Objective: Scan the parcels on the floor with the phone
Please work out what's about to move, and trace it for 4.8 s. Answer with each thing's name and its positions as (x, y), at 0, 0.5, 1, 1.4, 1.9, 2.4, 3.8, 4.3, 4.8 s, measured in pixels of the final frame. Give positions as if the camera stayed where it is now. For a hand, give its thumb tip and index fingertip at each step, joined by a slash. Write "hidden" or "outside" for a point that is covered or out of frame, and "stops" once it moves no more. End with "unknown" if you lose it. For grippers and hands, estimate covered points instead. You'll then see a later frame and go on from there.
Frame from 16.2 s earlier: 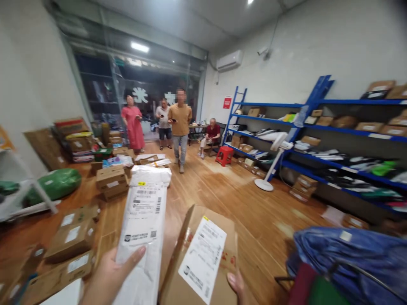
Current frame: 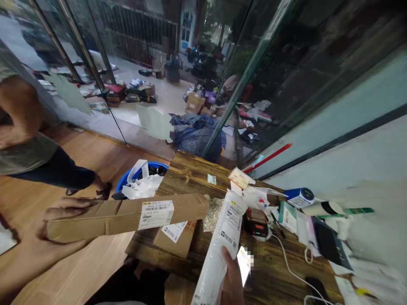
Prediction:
white plastic mailer: (221, 247) (220, 256) (222, 220) (195, 232) (208, 224) hidden hidden hidden hidden
long narrow cardboard box: (130, 217) (182, 222) (207, 250) (207, 250) hidden hidden hidden hidden hidden
smartphone: (244, 265) (244, 265) (244, 265) (244, 265) (117, 283) outside hidden hidden outside
left hand: (91, 226)/(79, 216) (152, 235)/(142, 222) (177, 269)/(190, 247) (169, 255)/(170, 255) (136, 260)/(144, 249) outside unknown
right hand: (223, 246)/(220, 242) (229, 239)/(218, 218) (218, 218)/(216, 216) (199, 226)/(200, 220) unknown

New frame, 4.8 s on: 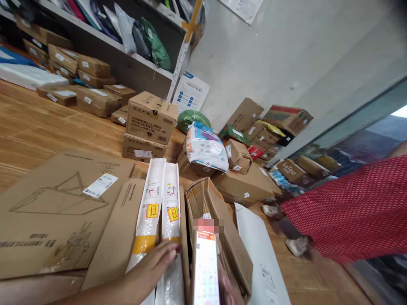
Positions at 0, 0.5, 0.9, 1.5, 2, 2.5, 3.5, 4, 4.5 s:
smartphone: (206, 267) (172, 257) (170, 267) (168, 270) (169, 273) (170, 276) (183, 284) (155, 259) (131, 218)
left hand: (175, 249)/(184, 243) (166, 247)/(182, 244) (165, 259)/(179, 240) (161, 252)/(177, 245) (160, 268)/(172, 242) (164, 269)/(171, 240) (163, 248)/(167, 230) unknown
right hand: (213, 262)/(202, 247) (179, 246)/(179, 232) (182, 248)/(178, 239) (176, 267)/(178, 238) (180, 281)/(176, 249) outside/(178, 249) (207, 265)/(184, 258) (179, 241)/(161, 239) (161, 201)/(147, 199)

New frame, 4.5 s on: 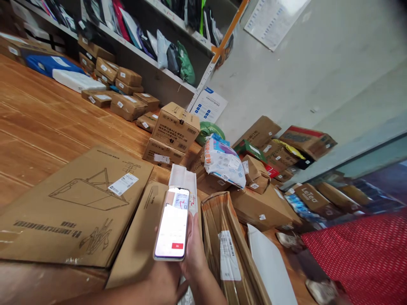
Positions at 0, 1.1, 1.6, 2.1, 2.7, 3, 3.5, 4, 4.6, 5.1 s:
smartphone: (172, 224) (178, 234) (188, 240) (216, 256) (211, 255) (208, 228) (207, 228) (207, 227) (209, 232) (213, 259)
left hand: (189, 285)/(193, 259) (185, 279)/(190, 257) (185, 277)/(192, 250) (185, 284)/(194, 252) (186, 282)/(196, 250) (185, 280)/(198, 250) (186, 279)/(199, 251) (186, 278)/(199, 252) (185, 277)/(197, 253) (188, 249)/(193, 232)
right hand: (196, 210)/(177, 206) (180, 256)/(185, 213) (190, 272)/(193, 223) (237, 251)/(218, 233) (232, 243)/(211, 234) (230, 221)/(210, 213) (231, 219)/(210, 212) (230, 220)/(210, 212) (224, 231)/(210, 216) (225, 290)/(214, 238)

